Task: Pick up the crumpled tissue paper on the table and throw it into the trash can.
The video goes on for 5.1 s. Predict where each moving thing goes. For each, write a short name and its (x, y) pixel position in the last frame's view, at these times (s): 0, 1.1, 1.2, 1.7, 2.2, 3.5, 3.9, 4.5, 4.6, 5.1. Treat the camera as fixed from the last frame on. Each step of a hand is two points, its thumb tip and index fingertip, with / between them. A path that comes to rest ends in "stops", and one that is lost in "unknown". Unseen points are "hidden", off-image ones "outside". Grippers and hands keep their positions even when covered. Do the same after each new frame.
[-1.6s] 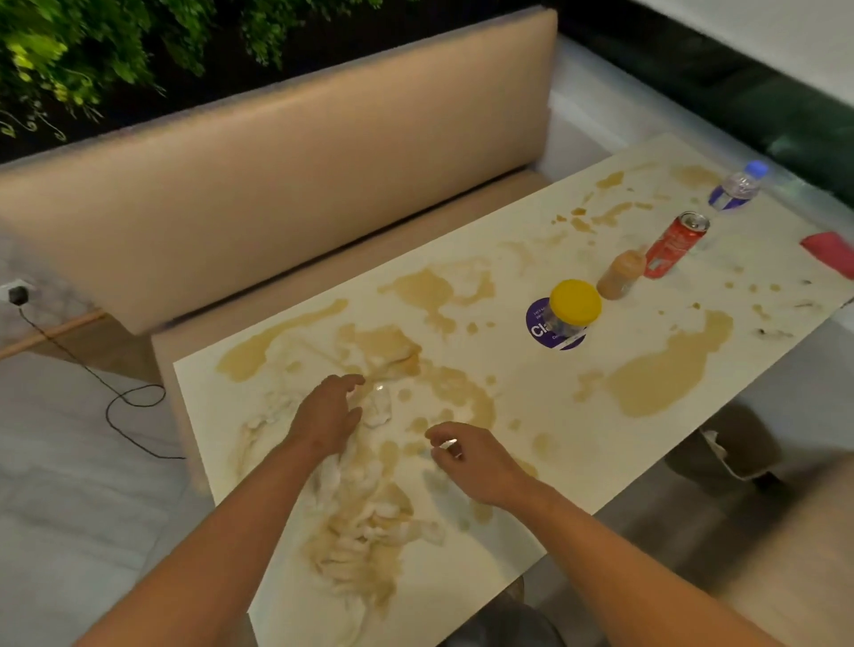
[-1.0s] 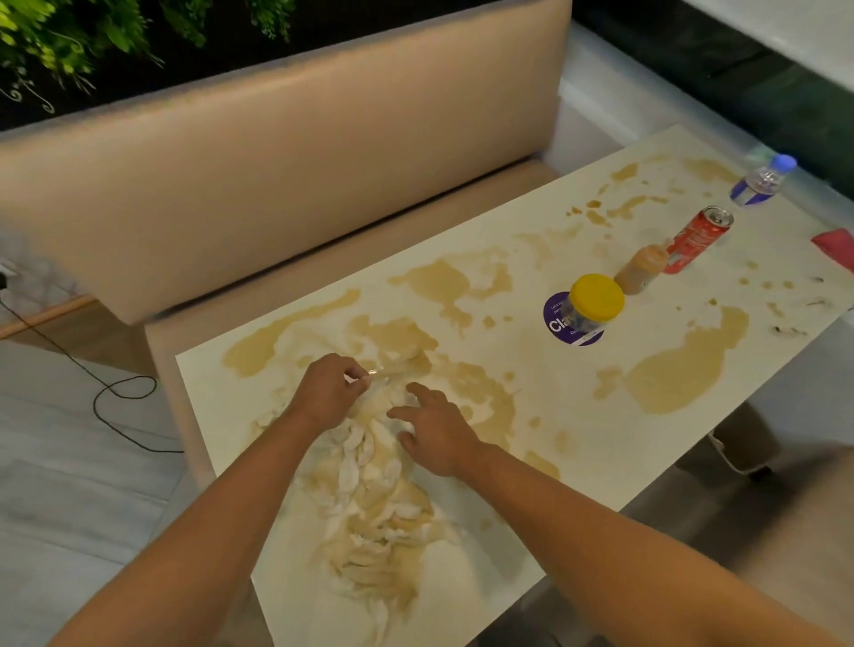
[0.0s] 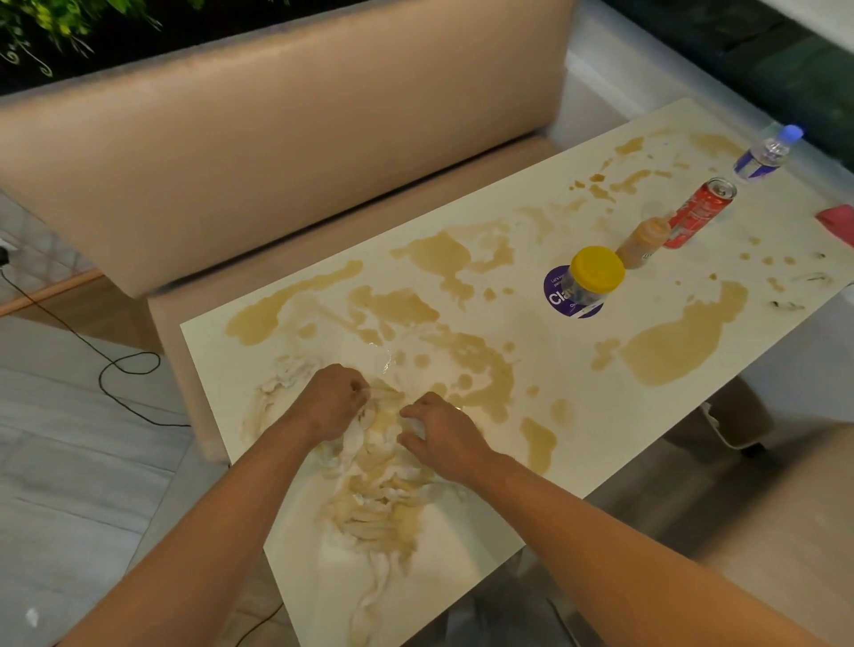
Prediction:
small crumpled white tissue: (363, 411) (413, 414) (438, 413) (661, 384) (783, 344) (827, 386) (818, 380) hidden hidden hidden
crumpled white tissue: (411, 427) (488, 415) (512, 414) (689, 385) (800, 385) (805, 423) (802, 405) hidden hidden hidden
left hand: (364, 388)/(366, 396) (418, 420)/(407, 432) (433, 417)/(429, 428) (630, 382)/(628, 382) (736, 362)/(741, 348) (802, 394)/(804, 388) (802, 393)/(792, 384) (814, 411)/(806, 400) (803, 421)/(801, 412) (665, 436)/(662, 429)
right hand: (399, 435)/(401, 409) (514, 411)/(495, 400) (547, 414)/(517, 407) (734, 391)/(699, 371) (839, 391)/(819, 372) (818, 424)/(818, 420) (822, 415)/(825, 413) outside outside (765, 436)/(751, 419)

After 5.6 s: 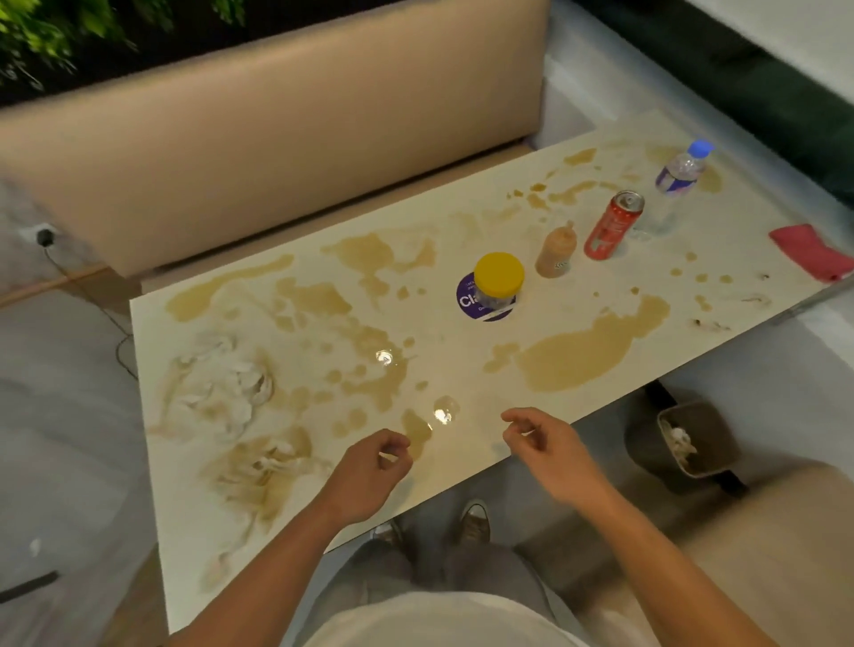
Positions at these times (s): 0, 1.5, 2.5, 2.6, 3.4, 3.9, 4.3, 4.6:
soaked brown tissue: (248, 480) (248, 480) (248, 480) (248, 480) (262, 466) (270, 446) (274, 441) (267, 440)
large stained tissue: (280, 463) (284, 462) (241, 452) (241, 452) (280, 449) (270, 415) (246, 387) (257, 387)
left hand: (409, 454)/(410, 445) (241, 402)/(243, 401) (238, 386)/(247, 383) (236, 389)/(237, 386) (264, 451)/(262, 446) (247, 441)/(246, 442) (233, 438)/(233, 440) (243, 416)/(256, 407)
right hand: (507, 432)/(499, 419) (287, 475)/(288, 447) (247, 397)/(231, 389) (253, 389)/(245, 381) (287, 438)/(287, 441) (289, 399)/(287, 403) (263, 367)/(269, 366) (286, 361)/(283, 364)

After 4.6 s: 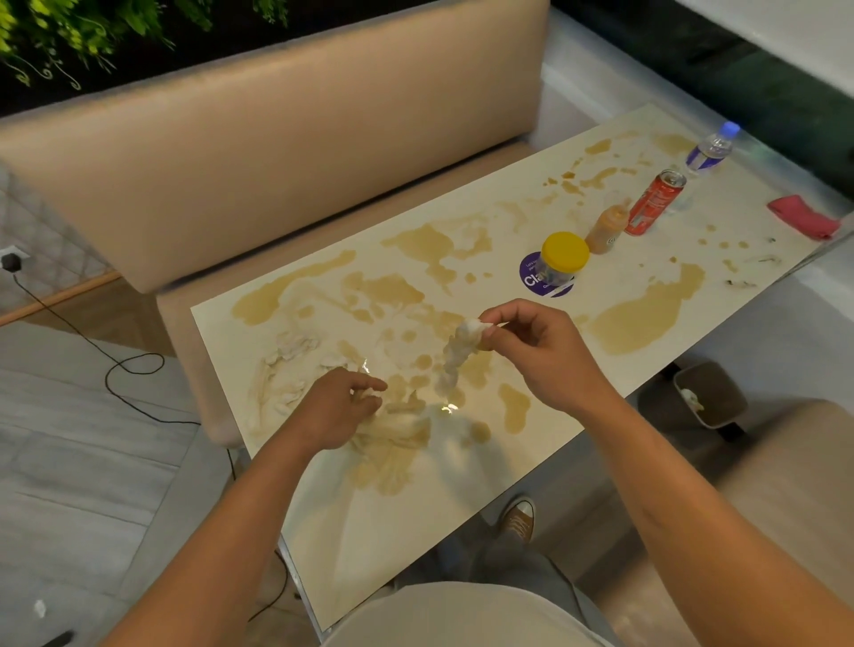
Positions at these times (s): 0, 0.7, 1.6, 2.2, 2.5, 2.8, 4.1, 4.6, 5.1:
soaked brown tissue: (390, 424) (573, 351) (847, 290) outside (841, 327) (793, 346) hidden hidden hidden
large stained tissue: (460, 350) (622, 351) (844, 347) (831, 352) (791, 368) (740, 392) hidden hidden hidden
left hand: (378, 399)/(387, 389) (549, 357)/(538, 352) (779, 301)/(778, 303) (815, 312)/(817, 314) (802, 346)/(794, 341) (759, 360)/(760, 357) (787, 300)/(785, 298) (667, 334)/(664, 328) (563, 382)/(564, 376)
right hand: (485, 322)/(480, 325) (653, 340)/(645, 339) outside outside (813, 369)/(814, 362) (765, 394)/(763, 393) (847, 315)/(847, 301) (751, 309)/(741, 296) (663, 367)/(652, 357)

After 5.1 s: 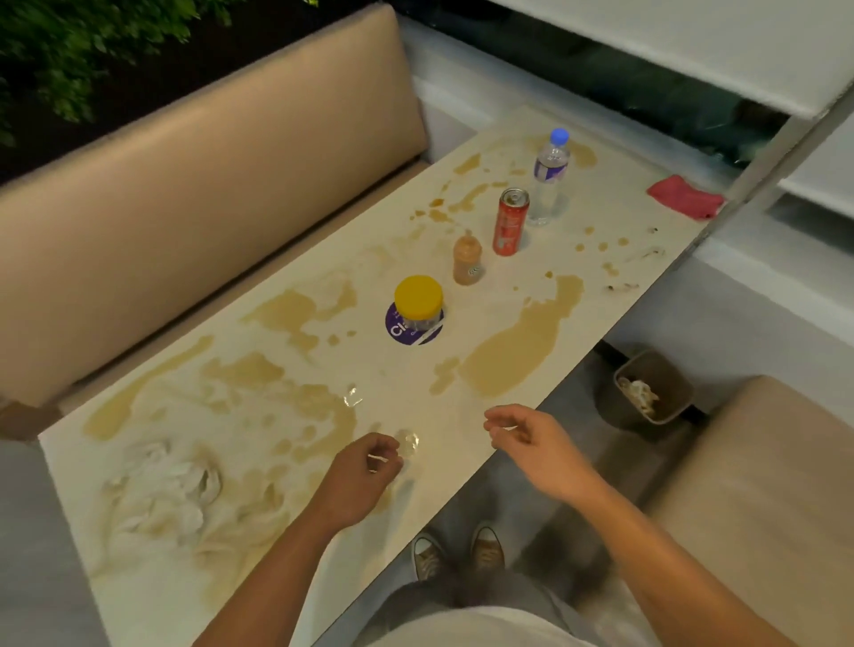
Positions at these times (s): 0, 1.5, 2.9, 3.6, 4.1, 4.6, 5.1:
yellowed tissue wad: (180, 520) (180, 520) (233, 512) (400, 466) (518, 449) (600, 379) (637, 371)
long twisted white tissue: (203, 484) (203, 484) (301, 499) (490, 467) (615, 464) (700, 395) (715, 383)
left hand: (398, 461)/(399, 453) (147, 608)/(139, 609) (196, 534)/(194, 536) (412, 481)/(411, 478) (557, 453)/(550, 445) (639, 367)/(635, 362) (686, 352)/(684, 345)
right hand: (493, 429)/(484, 417) (223, 525)/(223, 506) (317, 502)/(310, 488) (508, 478)/(495, 468) (632, 480)/(626, 466) (712, 412)/(715, 395) (724, 399)/(721, 389)

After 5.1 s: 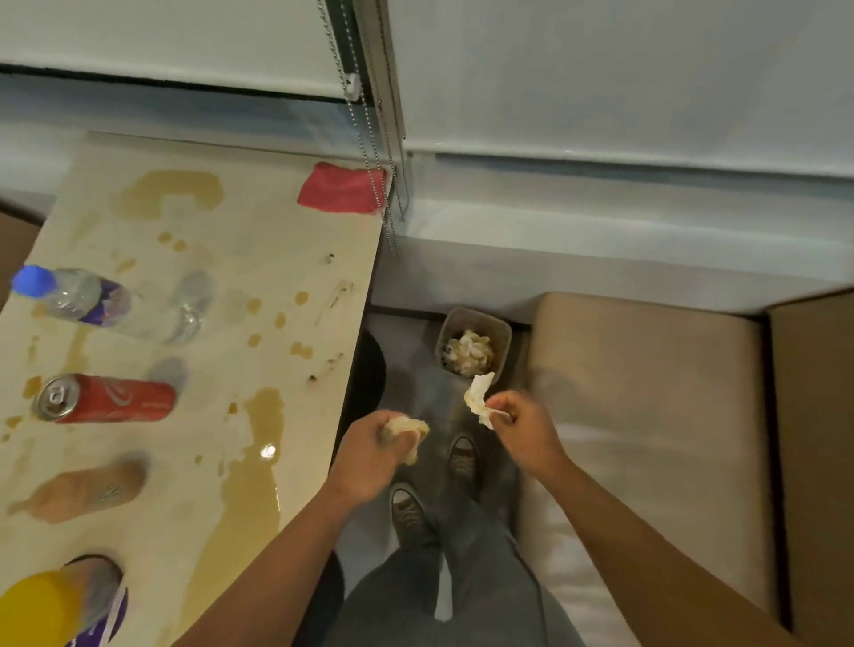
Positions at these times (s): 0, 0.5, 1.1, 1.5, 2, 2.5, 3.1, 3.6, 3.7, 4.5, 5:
yellowed tissue wad: (407, 434) (456, 349) (470, 327) hidden hidden hidden hidden hidden hidden hidden hidden
long twisted white tissue: (482, 399) (482, 331) hidden hidden hidden hidden hidden hidden hidden hidden hidden
left hand: (415, 433)/(412, 422) (462, 351)/(461, 344) (478, 338)/(468, 317) (459, 352)/(454, 331) (245, 607)/(244, 573) outside outside outside outside outside outside
right hand: (494, 421)/(486, 412) (490, 347)/(484, 339) (499, 367)/(494, 356) (483, 367)/(476, 352) (315, 578)/(304, 540) outside outside outside outside outside outside

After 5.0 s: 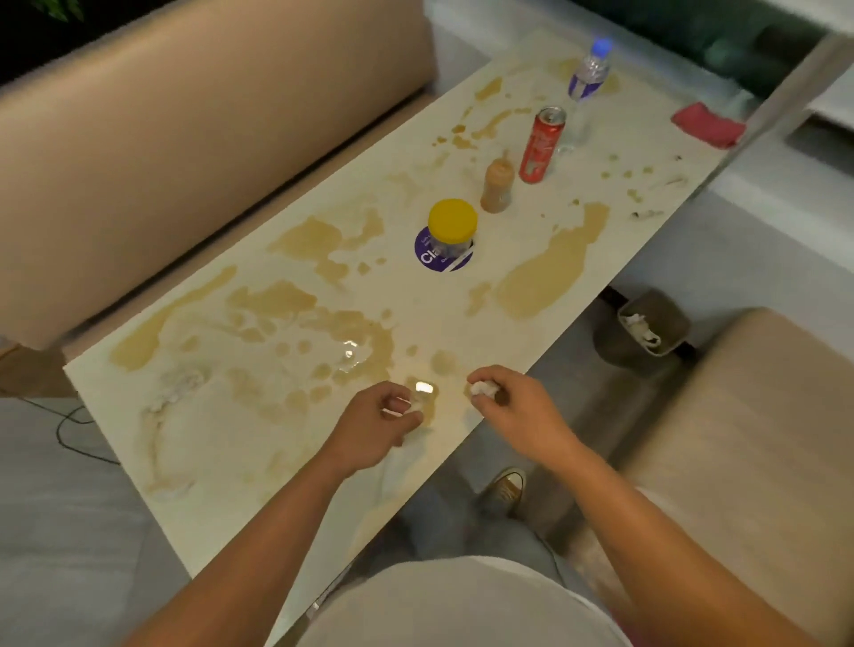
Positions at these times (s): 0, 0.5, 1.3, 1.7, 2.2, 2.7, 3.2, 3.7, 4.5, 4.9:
small stained tissue scrap: (407, 406) (596, 347) (708, 252) (720, 263) (702, 278) hidden hidden hidden hidden hidden
stained crumpled tissue: (482, 390) (642, 367) (726, 336) (712, 338) (685, 322) hidden hidden hidden hidden hidden
left hand: (418, 417)/(411, 407) (569, 355)/(569, 356) (680, 280)/(686, 271) (693, 288)/(699, 278) (686, 295)/(685, 289) (721, 276)/(718, 268) (604, 283)/(599, 272) (413, 388)/(408, 372) (219, 472)/(185, 450) (177, 494)/(133, 430)
right hand: (476, 394)/(466, 383) (658, 365)/(656, 351) (737, 317)/(743, 302) (732, 315)/(733, 311) (705, 310)/(706, 306) (739, 272)/(736, 261) (685, 261)/(663, 249) (488, 349)/(475, 328) (338, 391)/(330, 378) (227, 400)/(219, 383)

